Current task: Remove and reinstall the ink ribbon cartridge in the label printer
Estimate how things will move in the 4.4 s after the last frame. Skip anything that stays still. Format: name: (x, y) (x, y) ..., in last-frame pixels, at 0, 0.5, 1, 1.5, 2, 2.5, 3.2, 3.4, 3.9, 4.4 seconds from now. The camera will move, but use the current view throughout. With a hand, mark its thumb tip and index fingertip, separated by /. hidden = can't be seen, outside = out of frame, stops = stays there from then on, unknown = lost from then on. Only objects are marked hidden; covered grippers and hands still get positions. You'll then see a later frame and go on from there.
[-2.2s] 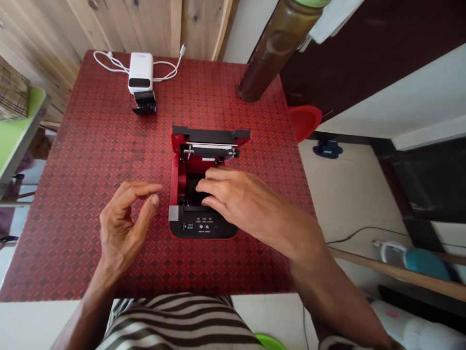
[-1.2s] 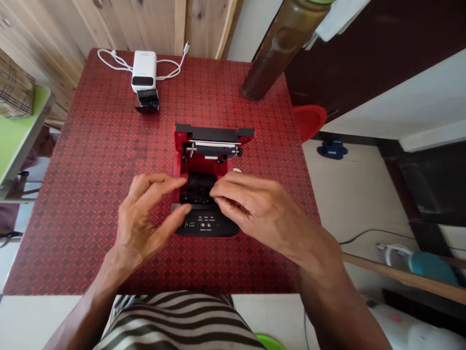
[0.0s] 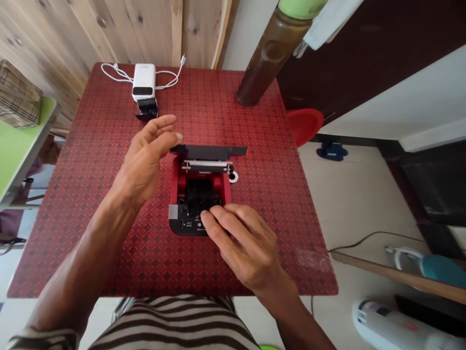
black and red label printer lid: (208, 156) (202, 176) (202, 175) (208, 145) stops
black ribbon roll with white core: (199, 192) hidden hidden hidden hidden hidden (198, 180) (198, 180) (194, 188) (196, 183)
left hand: (182, 138)/(179, 124) (184, 190)/(178, 168) (187, 190)/(182, 167) (175, 207)/(173, 179) (176, 205)/(173, 179) (180, 204)/(177, 178) (175, 205)/(173, 179) (169, 203)/(173, 179) (163, 202)/(172, 181) (167, 204)/(172, 181)
right hand: (213, 220)/(199, 220) (212, 219)/(199, 214) (209, 216)/(217, 187) (221, 233)/(235, 205) (217, 234)/(230, 206) (216, 234)/(231, 207) (240, 203)/(229, 188) (225, 182)/(206, 177) (195, 176)/(188, 182) (202, 182)/(194, 184)

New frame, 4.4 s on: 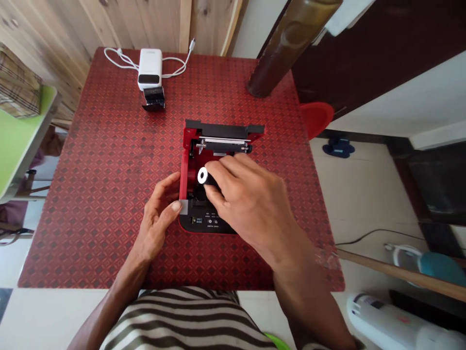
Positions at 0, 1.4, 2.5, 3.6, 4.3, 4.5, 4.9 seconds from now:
black ribbon roll with white core: (209, 178) (250, 205) stops
black ribbon roll with white core: hidden (243, 173) (213, 193) (212, 187) (209, 182) stops
right hand: (215, 177)/(205, 179) (234, 179)/(235, 173) (206, 200)/(214, 188) (215, 188)/(206, 185) (215, 181)/(210, 183) stops

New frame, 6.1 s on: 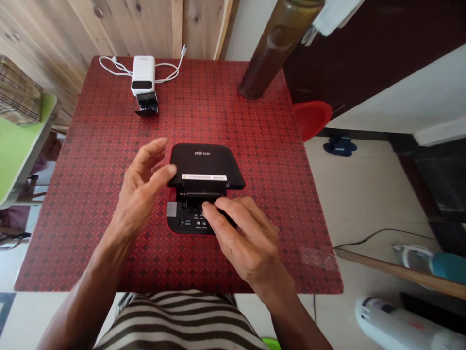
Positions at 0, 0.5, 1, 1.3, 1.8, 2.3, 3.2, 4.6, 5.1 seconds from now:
black and red label printer lid: (205, 165) (201, 173) (200, 173) (206, 140) stops
black ribbon roll with white core: hidden hidden hidden hidden hidden (199, 186) (194, 184) (238, 170) (237, 169)
left hand: (177, 164)/(169, 147) (179, 183)/(175, 161) (181, 184)/(176, 162) (172, 199)/(171, 172) (175, 203)/(173, 174) (177, 201)/(175, 174) (174, 206)/(171, 175) (170, 203)/(170, 175) (170, 203)/(170, 175)
right hand: (213, 212)/(204, 207) (209, 209)/(206, 199) (206, 212)/(215, 182) (224, 230)/(241, 201) (214, 232)/(239, 203) (213, 234)/(237, 202) (195, 178)/(190, 180) (224, 173)/(236, 170) (244, 211)/(236, 198)

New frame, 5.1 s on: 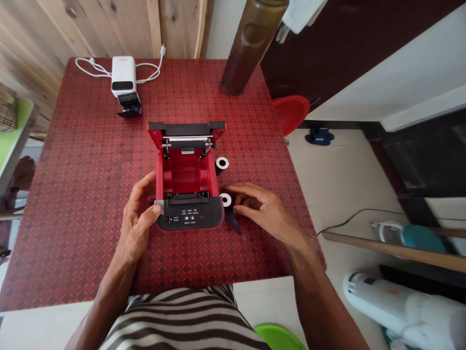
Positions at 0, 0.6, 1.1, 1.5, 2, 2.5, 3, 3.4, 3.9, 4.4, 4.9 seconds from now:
black and red label printer lid: (186, 135) (186, 135) (186, 135) (186, 135) (186, 135) (188, 135) (187, 169) (185, 169) (185, 170) (186, 136) (186, 136)
black ribbon roll with white core: (226, 201) (271, 229) (176, 180) (179, 181) (180, 180) (179, 182) hidden hidden hidden hidden hidden
left hand: (158, 202)/(157, 174) (159, 202)/(157, 175) (162, 203)/(160, 176) (162, 204)/(159, 175) (158, 202)/(158, 175) (132, 100)/(155, 124) (165, 186)/(152, 159) (165, 186)/(158, 164) (165, 188)/(159, 167) (163, 201)/(158, 174) (166, 199)/(160, 174)
right hand: (232, 204)/(224, 192) (252, 229)/(238, 205) (192, 178)/(182, 183) (188, 173)/(182, 181) (184, 199)/(186, 207) (193, 201)/(185, 206) (198, 215)/(187, 212) (189, 210)/(190, 188) (196, 211)/(198, 182) (215, 223)/(232, 194) (214, 223)/(232, 196)

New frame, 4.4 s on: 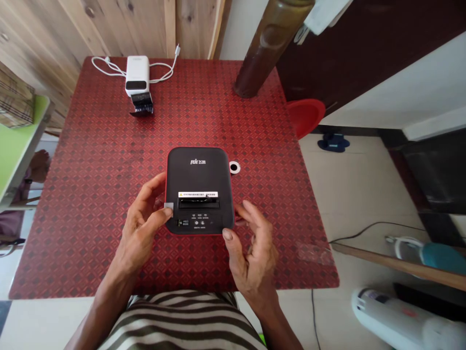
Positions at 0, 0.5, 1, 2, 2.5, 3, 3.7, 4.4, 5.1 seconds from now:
black ribbon roll with white core: hidden hidden (195, 176) (192, 173) (191, 169) (189, 174) (198, 182) (278, 212) (249, 210)
right hand: (225, 229)/(244, 201) (223, 229)/(244, 203) (226, 190)/(210, 182) (201, 175)/(196, 180) (194, 179)/(190, 179) (192, 177)/(191, 179) (203, 192)/(197, 188) (259, 213)/(263, 209) (243, 213)/(233, 209)

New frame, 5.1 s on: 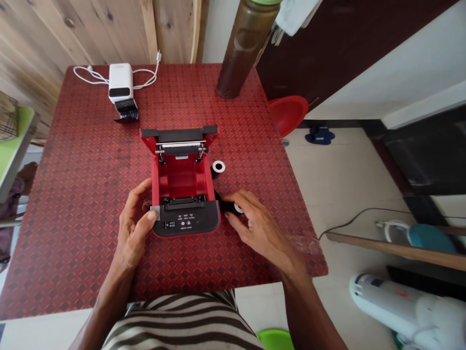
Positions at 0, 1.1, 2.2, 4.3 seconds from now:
black ribbon roll with white core: (218, 168) (218, 168) (191, 195) (174, 186)
left hand: (152, 207)/(152, 181) (153, 208)/(152, 181) (156, 209)/(154, 183) (125, 121)/(149, 137)
right hand: (231, 211)/(221, 208) (250, 195)/(245, 176) (192, 203)/(180, 192) (191, 202)/(178, 205)

